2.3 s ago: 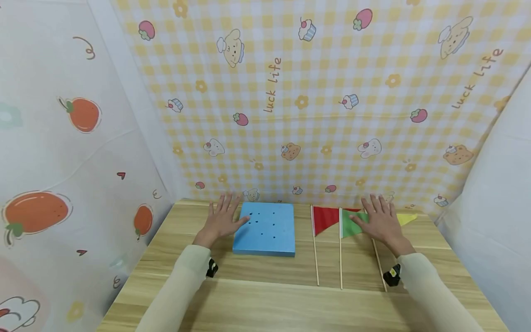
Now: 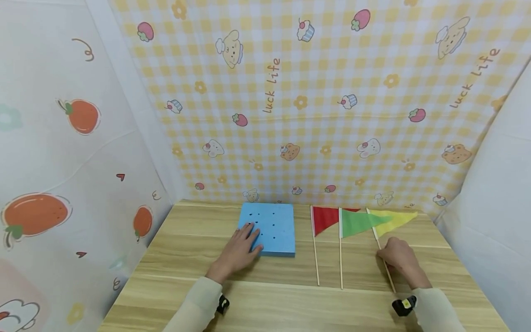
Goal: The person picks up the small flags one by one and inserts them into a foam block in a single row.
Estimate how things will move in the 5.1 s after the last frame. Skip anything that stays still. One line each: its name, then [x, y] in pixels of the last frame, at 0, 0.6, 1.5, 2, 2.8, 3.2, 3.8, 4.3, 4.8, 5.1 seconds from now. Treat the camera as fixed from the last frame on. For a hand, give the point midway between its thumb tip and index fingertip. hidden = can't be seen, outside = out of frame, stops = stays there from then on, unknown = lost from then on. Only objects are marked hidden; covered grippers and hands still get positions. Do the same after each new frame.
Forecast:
yellow pennant flag on a stick: [385, 229] [397, 227] [397, 210] [399, 195] [399, 177] [397, 173] [384, 163] [373, 160] [366, 157] [358, 156]
right hand: [384, 260] [384, 259] [390, 241] [389, 233] [382, 220] [378, 214] [367, 204] [359, 200] [352, 197] [344, 195]

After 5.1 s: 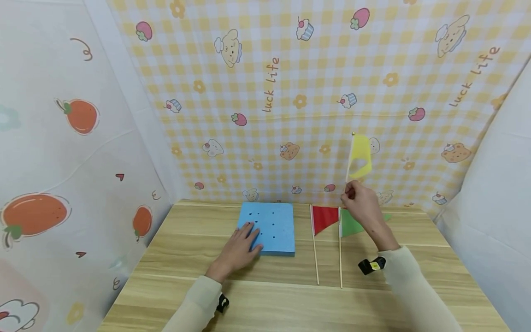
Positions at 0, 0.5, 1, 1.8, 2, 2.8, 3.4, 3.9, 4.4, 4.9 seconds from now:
yellow pennant flag on a stick: [358, 155] [342, 154] [325, 152] [305, 151] [302, 151] [289, 152] [280, 158] [279, 164] [279, 166] [278, 168]
right hand: [344, 195] [328, 191] [311, 188] [292, 187] [290, 186] [279, 184] [271, 188] [270, 191] stops

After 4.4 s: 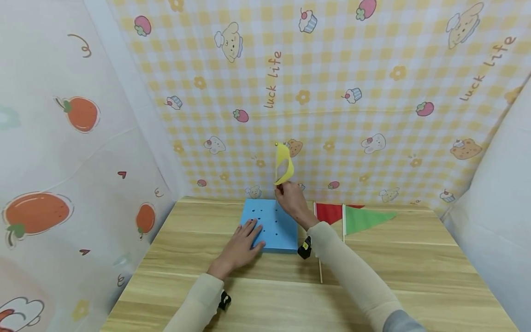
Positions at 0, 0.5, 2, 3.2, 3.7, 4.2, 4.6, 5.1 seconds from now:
right hand: [273, 190] [272, 190] [299, 198] [348, 227] [346, 246] [344, 252] [347, 255] [349, 255]

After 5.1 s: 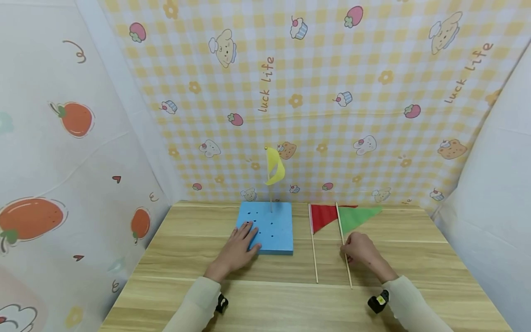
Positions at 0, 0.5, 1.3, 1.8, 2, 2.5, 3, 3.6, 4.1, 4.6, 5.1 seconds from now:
green pennant flag on a stick: [351, 220] [347, 216] [338, 191] [344, 182] [344, 179] [338, 172] [327, 166] [314, 162] [301, 160] [292, 163] [282, 164]
right hand: [343, 254] [344, 248] [345, 229] [344, 219] [342, 215] [336, 209] [324, 203] [308, 199] [297, 196] [286, 198] [276, 197]

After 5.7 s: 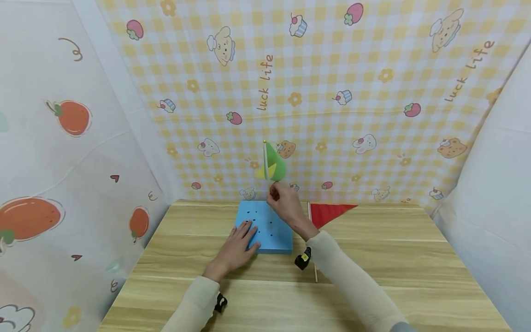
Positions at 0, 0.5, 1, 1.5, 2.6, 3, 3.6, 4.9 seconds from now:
green pennant flag on a stick: [273, 163] [272, 168] [271, 175] stops
right hand: [265, 196] [265, 199] [266, 203] [265, 204] [296, 204] [307, 207] [320, 218] [312, 249]

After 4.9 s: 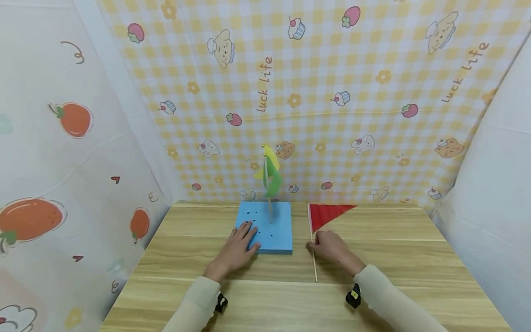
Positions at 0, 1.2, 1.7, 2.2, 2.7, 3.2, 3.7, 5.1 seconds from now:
red pennant flag on a stick: [321, 218] [318, 216] [311, 212] [307, 198] [312, 188] [314, 183] [305, 176] [281, 176]
right hand: [311, 249] [317, 251] [316, 244] [316, 234] [319, 226] [317, 220] [304, 213] [274, 210]

